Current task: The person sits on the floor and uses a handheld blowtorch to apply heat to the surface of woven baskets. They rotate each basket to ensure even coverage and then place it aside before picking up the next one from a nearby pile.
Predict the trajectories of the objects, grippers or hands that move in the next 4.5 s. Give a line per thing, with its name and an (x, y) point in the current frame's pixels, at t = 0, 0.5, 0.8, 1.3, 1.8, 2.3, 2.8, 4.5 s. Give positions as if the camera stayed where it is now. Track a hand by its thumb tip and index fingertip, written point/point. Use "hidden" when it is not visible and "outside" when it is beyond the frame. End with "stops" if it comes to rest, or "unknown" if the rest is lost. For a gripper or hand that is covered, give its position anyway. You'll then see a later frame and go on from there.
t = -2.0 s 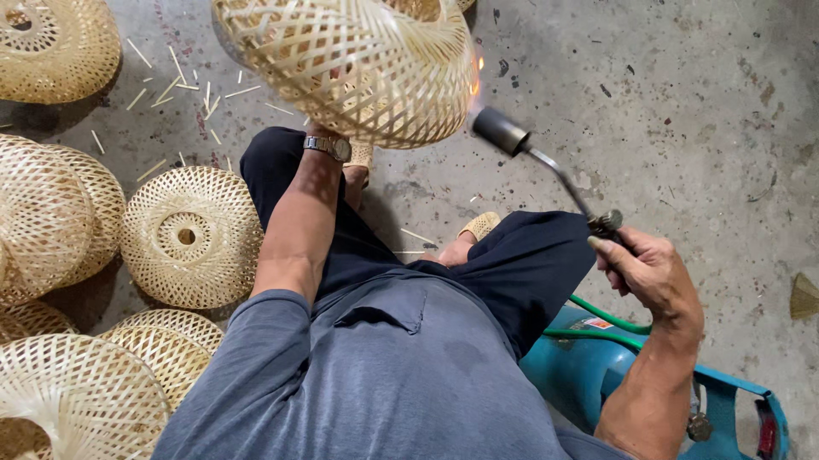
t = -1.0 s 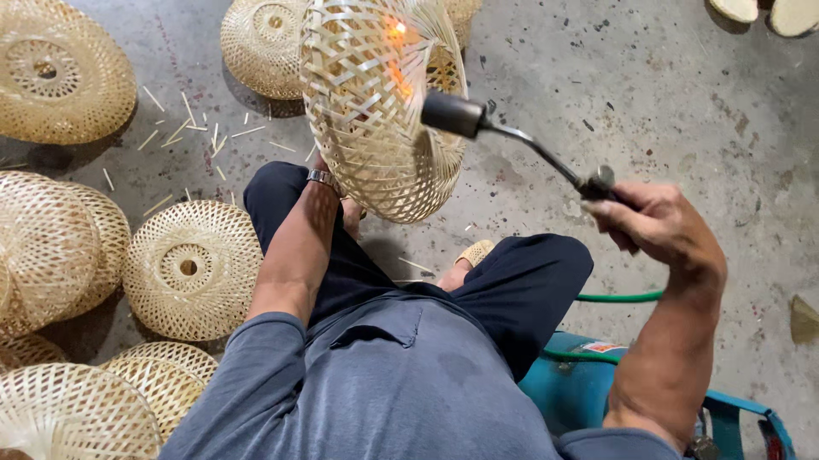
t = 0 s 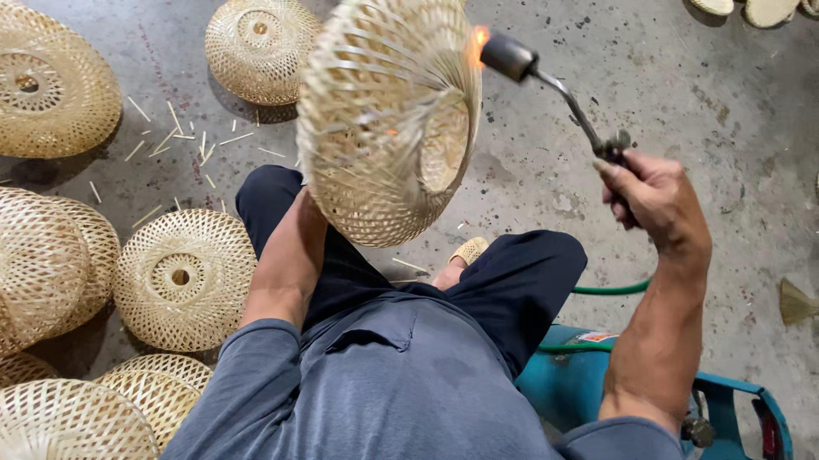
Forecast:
handheld gas blowtorch: (569, 98) (517, 174) (553, 157) (529, 183) (581, 102) (534, 188) (588, 95) (546, 125)
round woven bamboo basket: (389, 118) (376, 108) (368, 109) (343, 100) (386, 120) (372, 101) (403, 131) hidden
left hand: (330, 109)/(364, 104) (327, 112)/(362, 104) (322, 116)/(354, 110) (312, 110)/(343, 102) (329, 113)/(361, 108) (329, 114)/(359, 108) (343, 116)/(373, 114) unknown
right hand: (605, 171)/(600, 186) (587, 225)/(592, 242) (599, 211)/(604, 230) (586, 233)/(588, 250) (618, 156)/(617, 174) (602, 232)/(612, 249) (633, 147)/(627, 156) (569, 161)/(575, 165)

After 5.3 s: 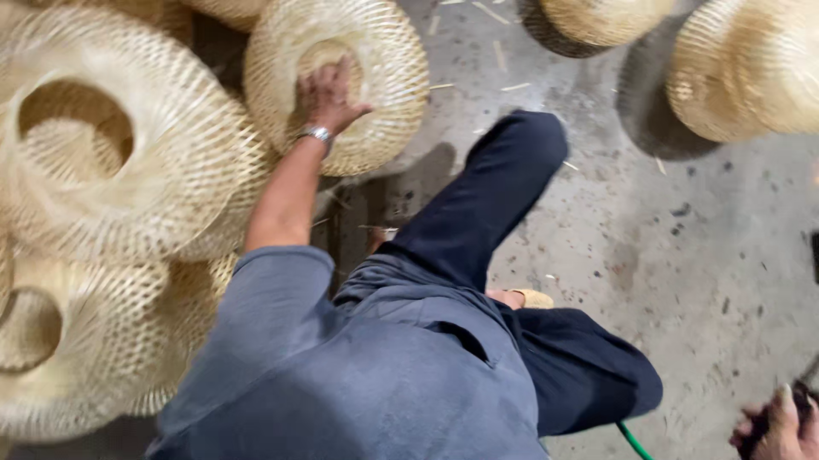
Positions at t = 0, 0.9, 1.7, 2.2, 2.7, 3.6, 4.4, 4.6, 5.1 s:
handheld gas blowtorch: (806, 381) outside (816, 355) (797, 345) (814, 301) (783, 351) outside (811, 401) outside
round woven bamboo basket: (776, 61) (776, 61) (754, 70) (729, 74) (723, 59) (720, 70) (697, 102) (695, 107) (695, 119)
left hand: (372, 109)/(347, 53) (621, 81)/(621, 44) (771, 56)/(691, 59) (753, 57)/(711, 54) (699, 79)/(675, 55) (657, 98)/(651, 63) (634, 119)/(642, 83) (628, 119)/(643, 82) (637, 131)/(663, 78)
right hand: (780, 386)/(773, 391) (808, 358)/(795, 370) (738, 361)/(728, 370) (729, 355)/(720, 365) (765, 328)/(757, 332) (747, 422)/(740, 407) (754, 448)/(716, 447) (752, 451)/(718, 452) (785, 458)/(755, 451)

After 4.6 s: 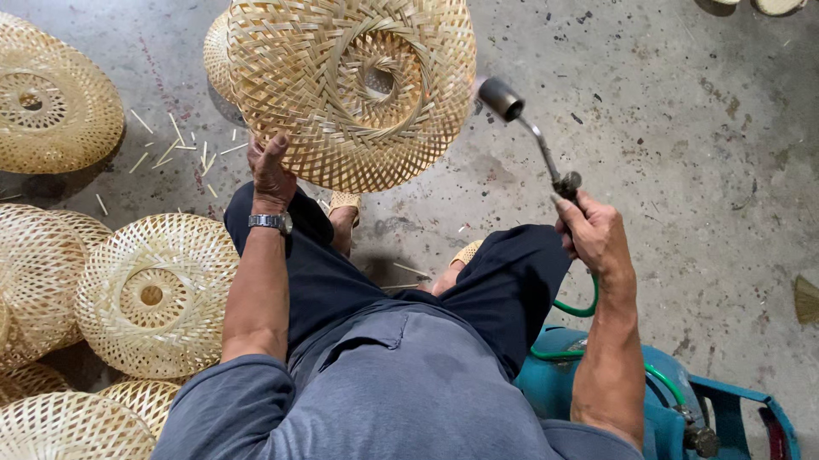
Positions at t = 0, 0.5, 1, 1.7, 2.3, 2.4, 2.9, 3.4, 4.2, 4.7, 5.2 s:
handheld gas blowtorch: (541, 144) (537, 129) (544, 106) (527, 131) (536, 98) (525, 122) (498, 111) (470, 158) (556, 142) (496, 114) (490, 153)
round woven bamboo basket: (352, 79) (355, 86) (373, 95) (373, 100) (377, 110) (373, 106) (386, 102) (376, 99) (355, 87) (384, 101) (379, 154)
left hand: (280, 139)/(274, 114) (282, 142)/(270, 105) (303, 150)/(287, 105) (324, 153)/(299, 107) (342, 161)/(305, 107) (340, 159)/(304, 108) (355, 151)/(318, 112) (339, 137)/(311, 117) (272, 129)/(270, 105) (341, 134)/(309, 90) (382, 168)/(334, 149)
right hand: (561, 202)/(557, 223) (566, 186)/(560, 200) (580, 167)/(575, 185) (567, 182)/(566, 204) (573, 156)/(569, 167) (566, 171)/(561, 183) (541, 174)/(536, 174) (522, 203)/(521, 208) (592, 190)/(586, 203) (553, 171)/(547, 178) (521, 198)/(526, 211)

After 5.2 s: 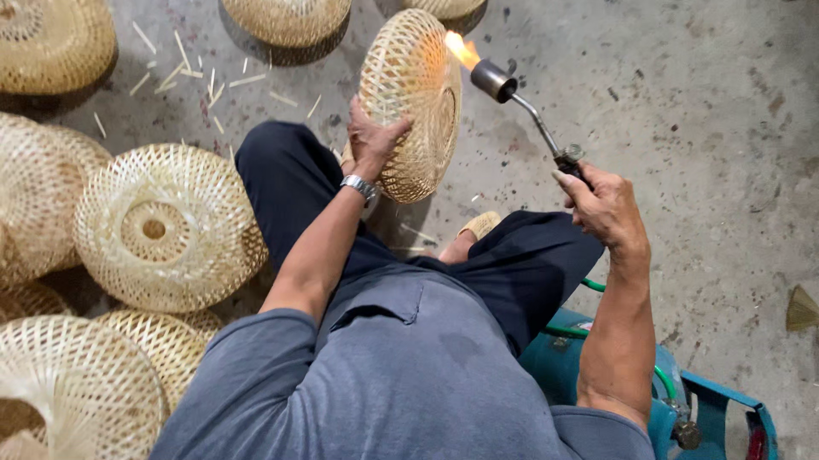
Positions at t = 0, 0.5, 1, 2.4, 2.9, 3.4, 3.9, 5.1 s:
handheld gas blowtorch: (536, 120) (565, 132) (574, 155) (524, 165) (548, 149) (581, 114) (555, 156) (533, 171)
round woven bamboo basket: (409, 105) (416, 157) (432, 178) (429, 107) (413, 96) (425, 88) (406, 76) (406, 74)
left hand: (409, 122)/(359, 93) (423, 168)/(385, 146) (439, 204)/(411, 155) (442, 176)/(427, 149) (426, 178)/(421, 151) (421, 166)/(422, 154) (435, 153)/(418, 122) (380, 63)/(383, 67)
right hand: (561, 175)/(563, 189) (580, 192)/(575, 198) (586, 215)/(583, 224) (540, 212)/(549, 215) (559, 205)/(562, 211) (584, 173)/(587, 184) (577, 218)/(575, 226) (548, 237)/(552, 224)

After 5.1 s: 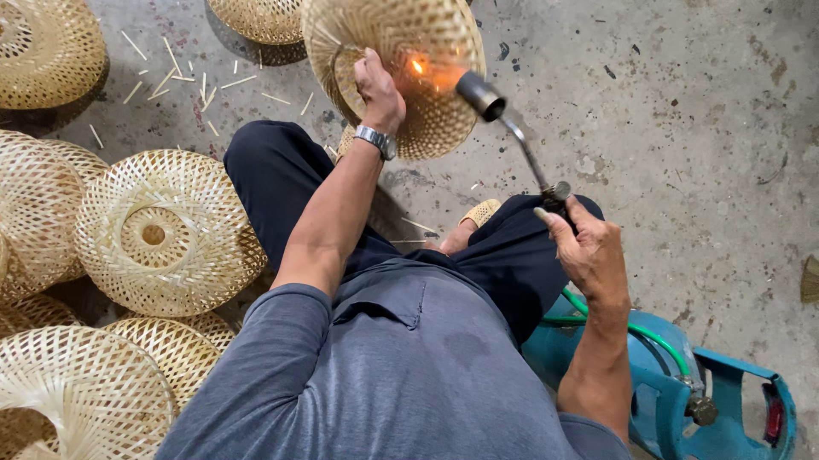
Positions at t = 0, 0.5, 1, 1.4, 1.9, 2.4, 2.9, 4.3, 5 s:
handheld gas blowtorch: (525, 149) (517, 167) (548, 123) (526, 143) (522, 152) (523, 150) (520, 160) (510, 156) (525, 133)
round woven bamboo basket: (394, 64) (381, 44) (390, 40) (377, 21) (358, 47) (375, 41) (371, 40) (366, 51) (366, 42)
left hand: (367, 54)/(371, 59) (323, 38)/(335, 22) (324, 43)/(340, 26) (310, 20)/outside (285, 0)/outside (306, 15)/(301, 6) (307, 28)/(305, 21) (302, 28)/(311, 23) (323, 15)/(332, 45)
right hand: (544, 215)/(548, 202) (545, 225)/(549, 210) (563, 199)/(558, 203) (554, 214)/(550, 202) (549, 219)/(543, 216) (548, 218)/(541, 215) (550, 223)/(543, 220) (542, 219)/(538, 218) (563, 197)/(559, 205)

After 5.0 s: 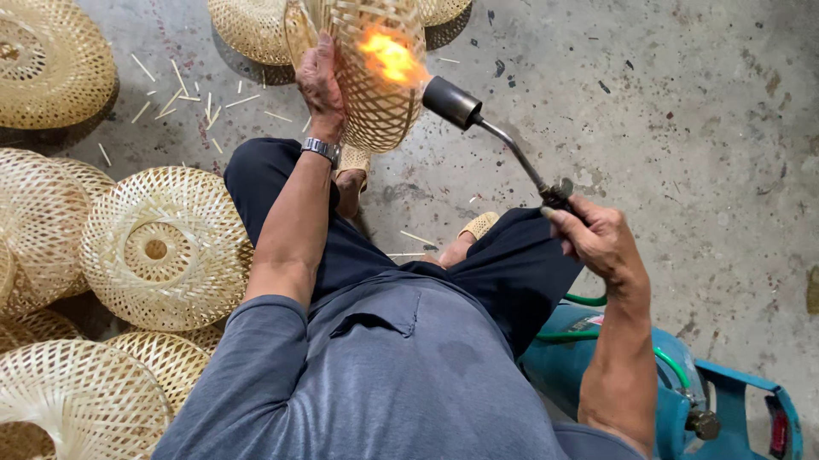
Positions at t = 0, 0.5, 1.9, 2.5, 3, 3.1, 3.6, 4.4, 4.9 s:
handheld gas blowtorch: (514, 148) (555, 124) (733, 119) (709, 146) (636, 174) (638, 155) (599, 148) (572, 132) (651, 57)
round woven bamboo basket: (362, 64) (375, 53) (405, 97) (407, 63) (392, 31) (389, 28) (371, 20) (375, 43) (386, 52)
left hand: (321, 39)/(330, 67) (361, 42)/(358, 60) (319, 81)/(354, 74) (349, 111)/(377, 100) (342, 81)/(369, 62) (336, 77)/(363, 55) (309, 73)/(334, 45) (307, 75)/(343, 62) (306, 70)/(342, 59)
right hand: (552, 211)/(549, 218) (597, 194)/(591, 185) (782, 197)/(767, 212) (753, 225)/(741, 232) (685, 237)/(675, 247) (679, 232)/(668, 239) (642, 221)/(635, 227) (633, 196)/(627, 209) (679, 134)/(669, 161)

